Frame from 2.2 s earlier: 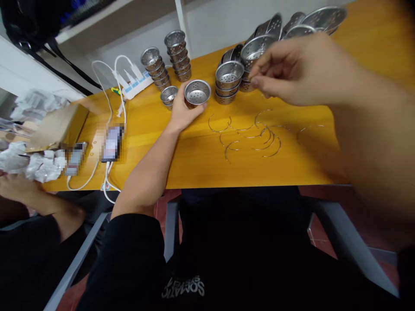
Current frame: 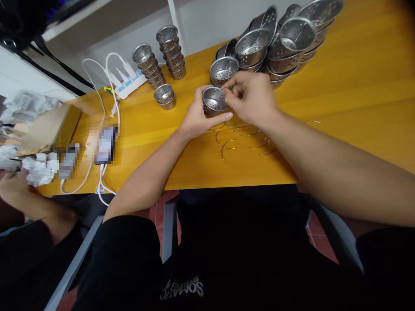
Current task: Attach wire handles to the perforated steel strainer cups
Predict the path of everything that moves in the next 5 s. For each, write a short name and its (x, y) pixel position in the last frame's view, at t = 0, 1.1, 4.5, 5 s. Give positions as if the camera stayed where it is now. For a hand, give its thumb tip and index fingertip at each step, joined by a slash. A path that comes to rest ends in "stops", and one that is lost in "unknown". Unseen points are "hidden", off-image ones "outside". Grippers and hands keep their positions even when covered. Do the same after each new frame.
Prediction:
perforated steel strainer cup: (215, 100) (209, 101) (292, 39) (292, 39)
curved wire handle: (219, 90) (213, 100) hidden hidden
left hand: (227, 117)/(214, 86) (218, 115)/(214, 89) (190, 87)/(176, 70) unknown
right hand: (214, 94)/(222, 97) (210, 113)/(221, 103) unknown

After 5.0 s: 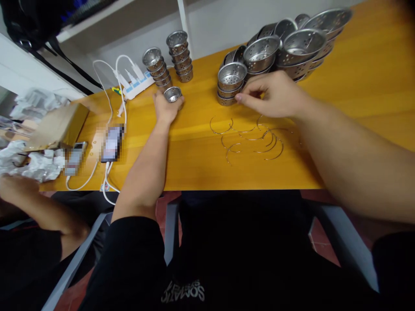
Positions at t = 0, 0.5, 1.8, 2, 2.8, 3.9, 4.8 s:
perforated steel strainer cup: hidden hidden (208, 98) (208, 98) (205, 100) (216, 98) (220, 104)
curved wire handle: hidden hidden (224, 110) (225, 108) (225, 102) (234, 84) (227, 92)
right hand: (231, 99)/(248, 105) (229, 128)/(230, 124) (233, 111)/(229, 112) (230, 108)/(227, 110) (224, 99)/(219, 102) (230, 82)/(228, 80) (227, 96)/(226, 98)

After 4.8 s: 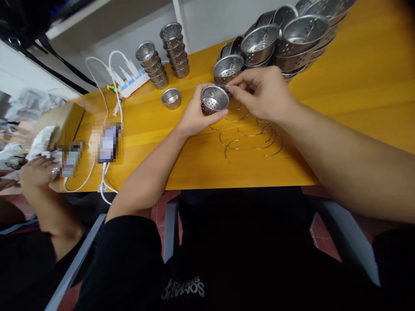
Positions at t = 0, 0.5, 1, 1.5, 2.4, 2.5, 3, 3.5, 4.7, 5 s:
perforated steel strainer cup: (215, 99) (217, 102) (216, 103) (216, 102) (213, 97) (213, 97) (212, 90) (268, 23) (263, 28) (263, 28)
perforated steel strainer cup: (171, 98) (171, 98) (171, 98) (171, 98) (171, 98) (171, 98) (171, 98) (171, 98) (173, 95) (183, 94)
curved wire handle: (222, 87) (222, 89) (218, 94) (219, 97) hidden hidden hidden hidden hidden hidden
left hand: (222, 116)/(215, 84) (227, 121)/(218, 87) (227, 116)/(221, 94) (225, 118)/(220, 92) (219, 111)/(213, 80) (219, 113)/(214, 80) (217, 106)/(210, 70) (213, 103)/(210, 80) (182, 103)/(166, 87) (188, 105)/(175, 83)
right hand: (222, 91)/(221, 94) (220, 93)/(222, 96) (218, 93)/(219, 96) (215, 106)/(225, 102) (221, 101)/(217, 100) (221, 105)/(215, 104) (219, 101)/(216, 92) (264, 39)/(269, 24) (242, 119)/(240, 114) (261, 136)/(259, 121)

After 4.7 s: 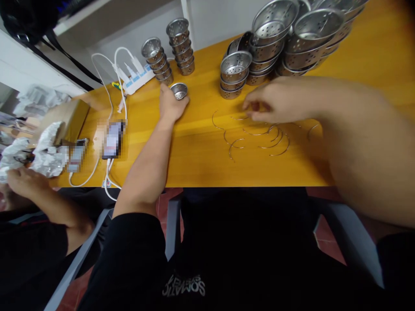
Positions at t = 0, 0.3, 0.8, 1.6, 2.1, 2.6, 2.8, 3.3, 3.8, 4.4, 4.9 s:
perforated steel strainer cup: (178, 92) (189, 91) (188, 90) (191, 91) (191, 92) (190, 85) (191, 85) (192, 86) (193, 86) (197, 88) (194, 85)
curved wire handle: (287, 148) (287, 148) (287, 148) (259, 135) (237, 128) (239, 130) (244, 147) (240, 148) (227, 144) (222, 126) (223, 121)
curved wire handle: (230, 148) (230, 148) (230, 148) (230, 148) (230, 148) (230, 148) (230, 148) (230, 148) (226, 149) (189, 133) (189, 133)
left hand: (187, 100)/(171, 84) (193, 103)/(180, 80) (195, 101)/(183, 82) (196, 103)/(185, 83) (198, 103)/(186, 83) (200, 96)/(185, 74) (202, 95)/(188, 74) (203, 97)/(187, 77) (202, 97)/(188, 77) (208, 99)/(194, 79) (207, 94)/(190, 73)
right hand: (249, 117)/(246, 113) (268, 135)/(265, 120) (273, 109)/(275, 97) (265, 132)/(260, 133) (247, 137)/(254, 132) (244, 122)/(243, 118) (240, 117)/(236, 116) (241, 143)/(239, 142) (237, 137)/(239, 136) (231, 125)/(232, 122) (232, 122)/(235, 116)

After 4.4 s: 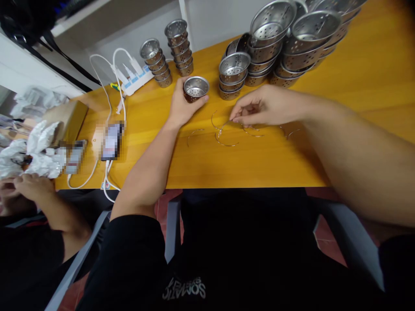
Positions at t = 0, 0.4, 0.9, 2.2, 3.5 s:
perforated steel strainer cup: (196, 89) (192, 86) (199, 83) (209, 86) (213, 93)
curved wire handle: (221, 127) (222, 122) (232, 100) (233, 77) (230, 81)
left hand: (207, 100)/(193, 80) (206, 95)/(189, 74) (210, 96)/(195, 64) (221, 98)/(208, 69) (220, 109)/(213, 81)
right hand: (230, 126)/(231, 123) (232, 123)/(234, 117) (224, 99)/(225, 99) (226, 83)/(229, 81) (235, 86)/(231, 87)

